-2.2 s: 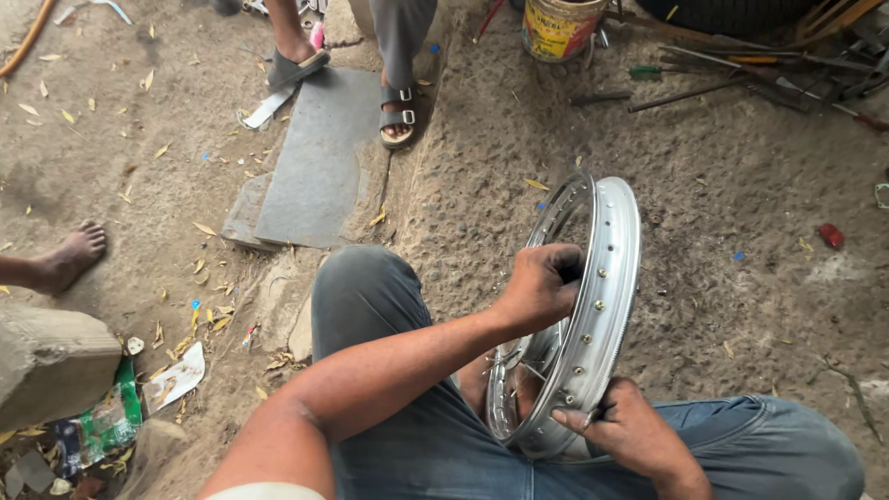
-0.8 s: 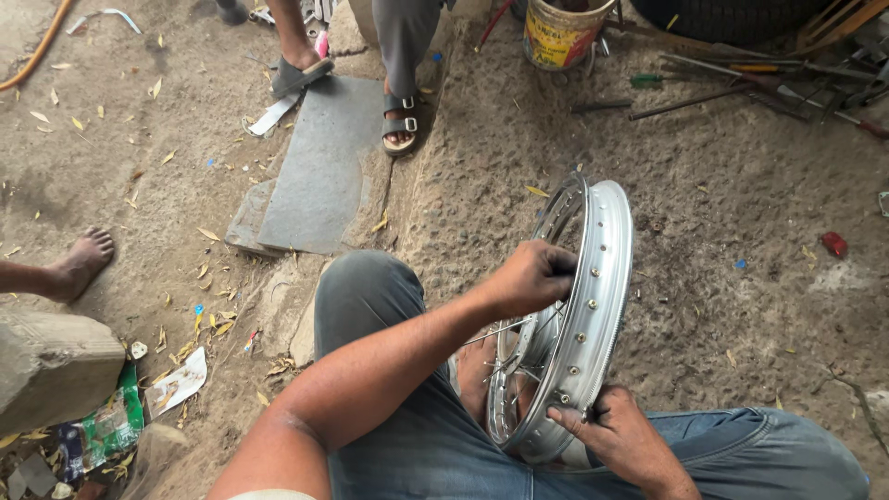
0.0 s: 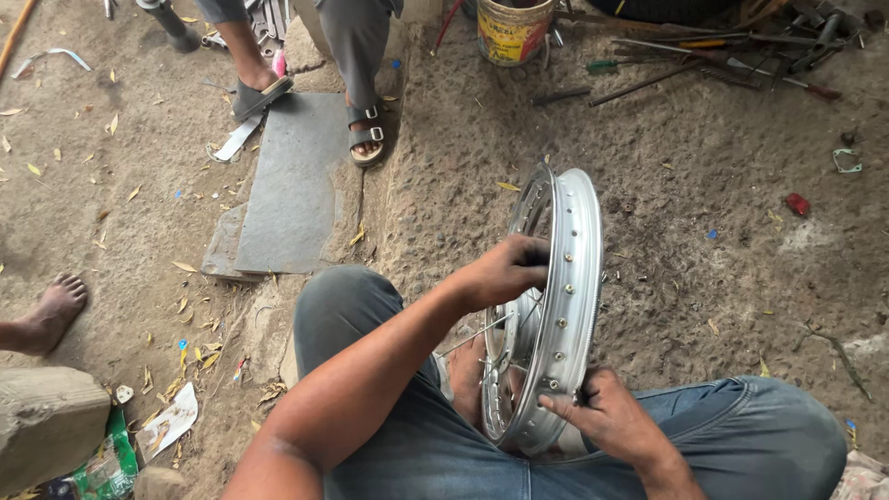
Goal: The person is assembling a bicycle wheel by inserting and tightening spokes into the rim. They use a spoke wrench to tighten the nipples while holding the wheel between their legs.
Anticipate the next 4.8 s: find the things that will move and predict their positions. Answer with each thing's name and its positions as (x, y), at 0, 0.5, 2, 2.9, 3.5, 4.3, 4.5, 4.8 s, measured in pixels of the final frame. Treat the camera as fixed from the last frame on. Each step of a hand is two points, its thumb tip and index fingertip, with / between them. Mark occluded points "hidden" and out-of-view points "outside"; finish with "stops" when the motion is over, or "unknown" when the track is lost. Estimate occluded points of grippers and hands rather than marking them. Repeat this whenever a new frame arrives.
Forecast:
handful of small metal spoke nipples: hidden hidden hidden (598, 269) (598, 265) (606, 253) stops
left hand: (557, 275)/(565, 278) (561, 264)/(562, 266) (567, 268)/(576, 255) (536, 294)/(538, 288) (518, 265)/(500, 270) (540, 257)/(549, 240) (539, 258)/(549, 242) (541, 264)/(550, 250)
right hand: (547, 398)/(540, 391) (543, 397)/(544, 385) (548, 385)/(548, 387) (572, 264)/(580, 251) (571, 260)/(577, 252) (573, 239)/(610, 265) (582, 242)/(605, 250) (588, 246)/(591, 217)

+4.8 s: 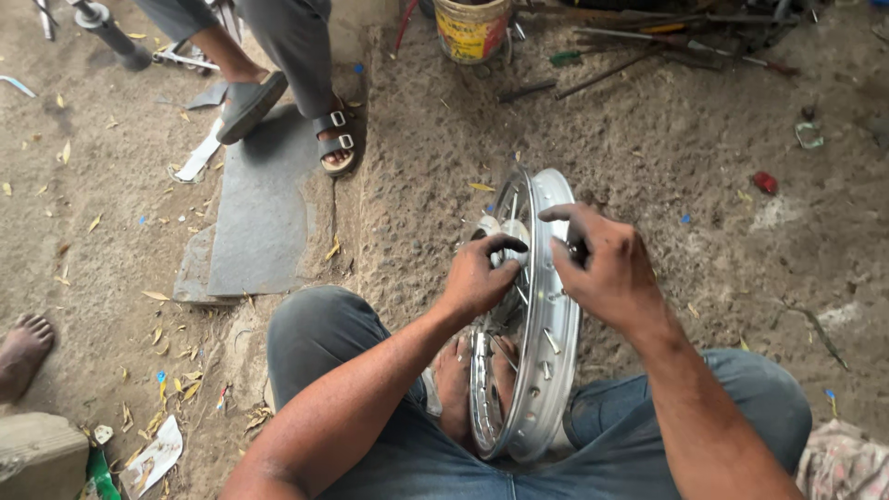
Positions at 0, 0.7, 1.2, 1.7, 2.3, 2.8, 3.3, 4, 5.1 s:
silver spoked wheel rim with hub: (525, 314) (526, 317) (524, 314) (520, 312) (522, 311) (523, 310) (522, 311) (524, 311) (537, 279)
handful of small metal spoke nipples: (574, 249) (579, 254) (572, 253) (570, 245) (571, 244) (572, 243) (575, 249) (584, 247) (648, 226)
left hand: (513, 265)/(521, 248) (516, 267)/(522, 252) (516, 267)/(521, 252) (519, 268)/(523, 255) (517, 271)/(523, 259) (518, 270)/(523, 259) (519, 271)/(524, 259) (520, 272)/(525, 259) (523, 250)/(524, 236)
right hand: (553, 245)/(553, 215) (552, 249)/(546, 222) (546, 247)/(541, 219) (546, 248)/(545, 222) (544, 243)/(544, 225) (544, 248)/(542, 222) (550, 262)/(541, 224) (552, 267)/(544, 233) (625, 232)/(616, 205)

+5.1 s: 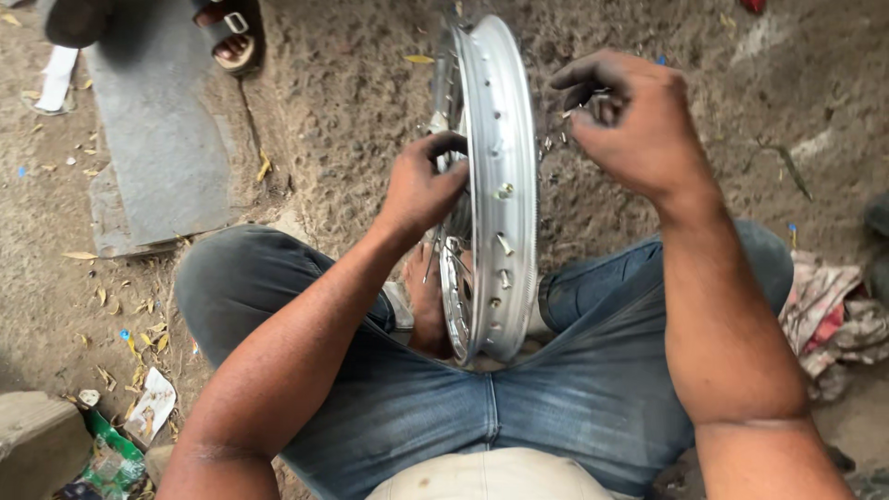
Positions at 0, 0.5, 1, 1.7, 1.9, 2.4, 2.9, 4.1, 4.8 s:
silver spoked wheel rim with hub: (486, 192) (474, 182) (471, 165) (481, 163) (480, 172) (464, 180) (474, 181) (479, 206) (486, 214)
handful of small metal spoke nipples: (600, 107) (571, 152) hidden hidden hidden hidden (556, 131) (537, 124) (543, 136)
left hand: (464, 162)/(465, 144) (454, 126)/(446, 113) (439, 110)/(445, 88) (430, 93)/(440, 110) (425, 105)/(418, 124) (427, 131)/(425, 163) (437, 158)/(429, 146) (488, 188)/(459, 167) (496, 198)/(464, 172)
right hand: (574, 119)/(559, 86) (531, 148)/(536, 146) (499, 157)/(502, 168) (509, 139)/(514, 167) (509, 182)/(531, 202) (501, 153)/(505, 191) (497, 129)/(524, 132) (502, 152)/(490, 116) (513, 161)/(505, 132)

